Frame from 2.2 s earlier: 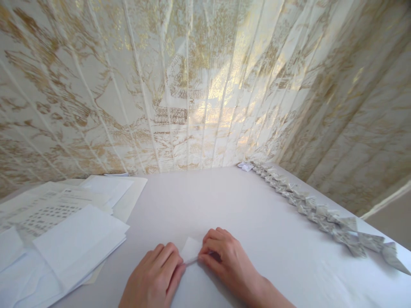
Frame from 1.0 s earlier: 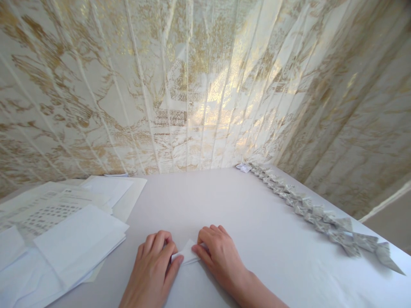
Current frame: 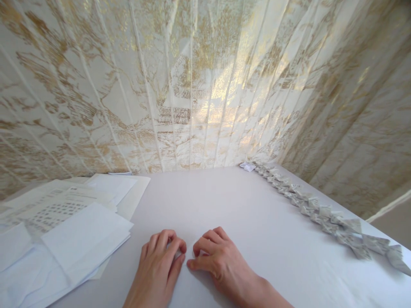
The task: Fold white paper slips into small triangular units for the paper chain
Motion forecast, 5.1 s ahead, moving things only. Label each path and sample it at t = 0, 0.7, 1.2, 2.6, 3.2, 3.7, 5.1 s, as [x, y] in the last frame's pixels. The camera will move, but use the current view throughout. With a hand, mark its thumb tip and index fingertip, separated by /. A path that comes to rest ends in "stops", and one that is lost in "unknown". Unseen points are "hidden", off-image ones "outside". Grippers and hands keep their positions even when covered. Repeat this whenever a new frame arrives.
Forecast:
small folded white paper: [189, 253] [190, 254] [191, 254] [200, 253] [197, 253] [193, 255] [193, 257]
left hand: [180, 254]/[185, 255] [176, 259]/[184, 255] [171, 257]/[182, 255] [184, 266]/[192, 266] [179, 264]/[190, 265] [182, 258]/[189, 265] [177, 261]/[189, 263]
right hand: [191, 266]/[189, 271] [205, 259]/[197, 272] [213, 261]/[202, 275] [221, 258]/[215, 272] [217, 260]/[206, 267] [202, 263]/[193, 259] [202, 263]/[191, 256]

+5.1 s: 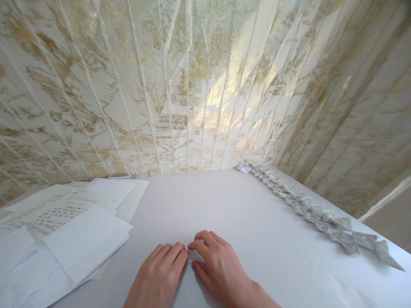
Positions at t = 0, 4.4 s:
small folded white paper: [191, 256] [207, 247]
right hand: [199, 262]/[189, 255] [207, 234]/[206, 253]

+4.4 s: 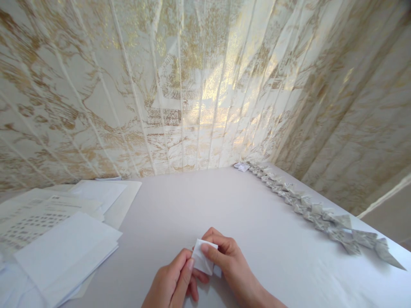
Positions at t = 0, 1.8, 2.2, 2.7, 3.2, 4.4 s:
small folded white paper: [204, 258] [202, 257] [198, 252] [188, 249] [185, 260] [184, 264]
right hand: [203, 243]/[203, 263] [199, 263]/[193, 249] [194, 259]/[195, 257] [198, 253]/[192, 250] [203, 262]/[190, 257] [199, 267]/[190, 280]

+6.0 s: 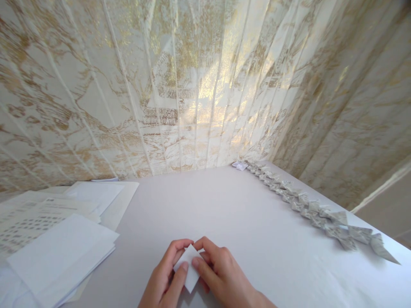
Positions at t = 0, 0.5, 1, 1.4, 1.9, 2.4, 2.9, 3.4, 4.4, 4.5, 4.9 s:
right hand: [193, 259]/[190, 258] [195, 252]/[188, 261] [196, 248]/[201, 267] [197, 248]/[195, 261] [205, 254]/[192, 256] [206, 259]/[193, 259] [203, 274]/[195, 273] [204, 267]/[200, 270] [194, 256]/[199, 260] [193, 255]/[198, 258] [193, 250]/[197, 252]

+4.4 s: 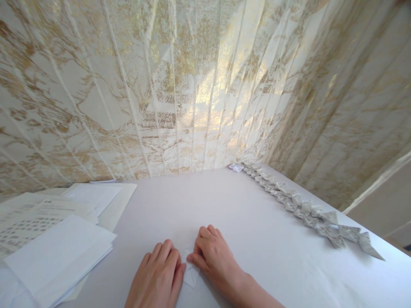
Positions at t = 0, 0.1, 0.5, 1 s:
right hand: [190, 256]/[195, 260] [189, 255]/[194, 258] [189, 250]/[193, 252] [198, 256]/[200, 259]

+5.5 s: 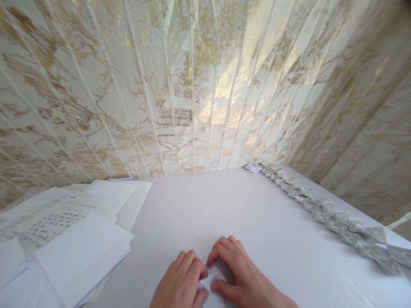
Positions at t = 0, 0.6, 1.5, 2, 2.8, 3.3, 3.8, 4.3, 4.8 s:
small folded white paper: [212, 276] [213, 265] [207, 267] stops
left hand: [191, 288]/[201, 285] [196, 273]/[208, 269] [193, 273]/[194, 281] [198, 266]/[193, 276] [197, 278]/[198, 283] [199, 272]/[195, 283] [197, 270]/[198, 271] [203, 278]/[201, 284] [197, 278]/[200, 282]
right hand: [221, 283]/[212, 271] [230, 268]/[222, 271] [215, 272]/[219, 281] [217, 275]/[222, 277] [222, 274]/[221, 276] [223, 271]/[223, 279] [219, 269]/[219, 275] [216, 263]/[216, 270] [217, 269]/[216, 271]

